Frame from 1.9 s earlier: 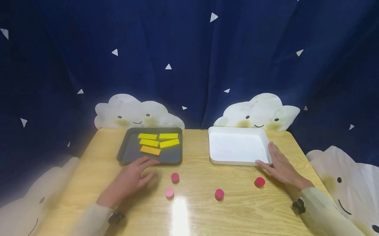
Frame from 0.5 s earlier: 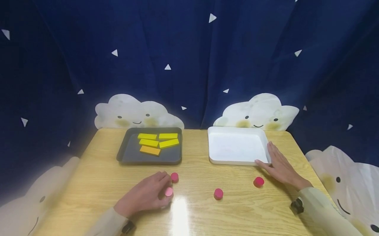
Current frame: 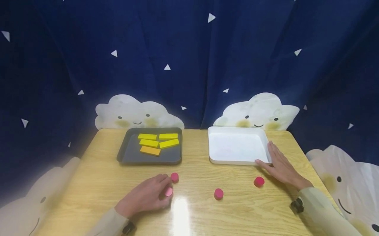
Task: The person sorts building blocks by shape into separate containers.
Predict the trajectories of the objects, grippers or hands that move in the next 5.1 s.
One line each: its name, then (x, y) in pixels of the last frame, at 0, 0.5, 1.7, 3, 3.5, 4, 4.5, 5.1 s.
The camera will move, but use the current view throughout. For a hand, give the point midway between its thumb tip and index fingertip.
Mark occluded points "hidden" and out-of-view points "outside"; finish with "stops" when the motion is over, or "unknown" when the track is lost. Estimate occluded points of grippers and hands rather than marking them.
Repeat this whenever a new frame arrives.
light pink cylinder block: (169, 192) (172, 186) (206, 145) (223, 141) (223, 143) stops
left hand: (171, 192) (175, 185) (209, 144) (224, 141) (224, 143) (225, 142) (223, 144) (217, 153)

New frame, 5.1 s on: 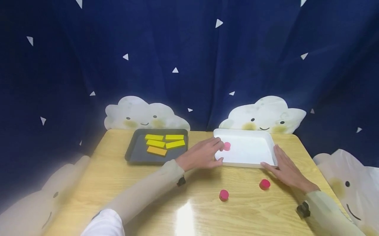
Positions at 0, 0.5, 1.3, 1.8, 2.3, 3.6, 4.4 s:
dark pink cylinder block: (180, 179) (180, 179) (180, 179) (181, 177) (180, 177) (188, 168) (221, 153)
left hand: (223, 154) (207, 165) (187, 172) (183, 177) (183, 178) (190, 168) (223, 154)

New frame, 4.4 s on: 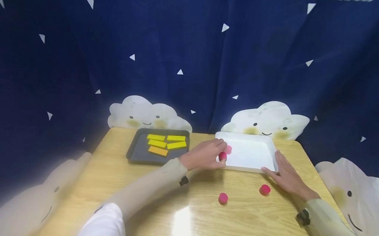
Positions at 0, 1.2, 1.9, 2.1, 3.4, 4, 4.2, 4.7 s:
dark pink cylinder block: (223, 156) (239, 146) (240, 147) (239, 148) stops
left hand: (224, 156) (241, 146) (240, 147) (240, 148) (241, 152) (237, 163) (235, 169) (230, 182)

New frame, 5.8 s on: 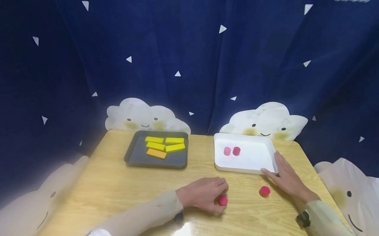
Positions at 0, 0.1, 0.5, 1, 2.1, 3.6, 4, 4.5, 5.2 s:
dark pink cylinder block: (223, 201) (223, 201) (223, 200) (223, 200) (220, 200) (229, 167) (236, 160) (247, 157) (251, 150)
left hand: (225, 201) (225, 201) (224, 200) (225, 200) (221, 199) (232, 166) (238, 160) (248, 156) (253, 150)

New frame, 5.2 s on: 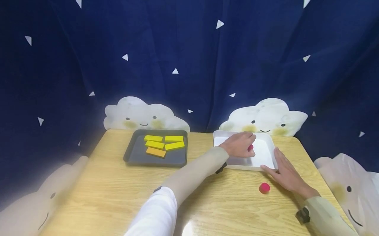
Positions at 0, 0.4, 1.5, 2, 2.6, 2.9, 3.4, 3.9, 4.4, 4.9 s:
left hand: (252, 148) (252, 148) (253, 149) (248, 151) (250, 168) (256, 179) (266, 187) (268, 189) stops

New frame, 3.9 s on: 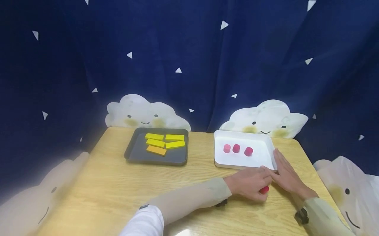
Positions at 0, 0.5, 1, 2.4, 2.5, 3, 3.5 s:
red cylinder block: (264, 189) (265, 190) (265, 190) (236, 174) (236, 167) (241, 152) (239, 154)
left hand: (267, 189) (269, 189) (268, 189) (238, 173) (238, 165) (243, 150) (240, 153)

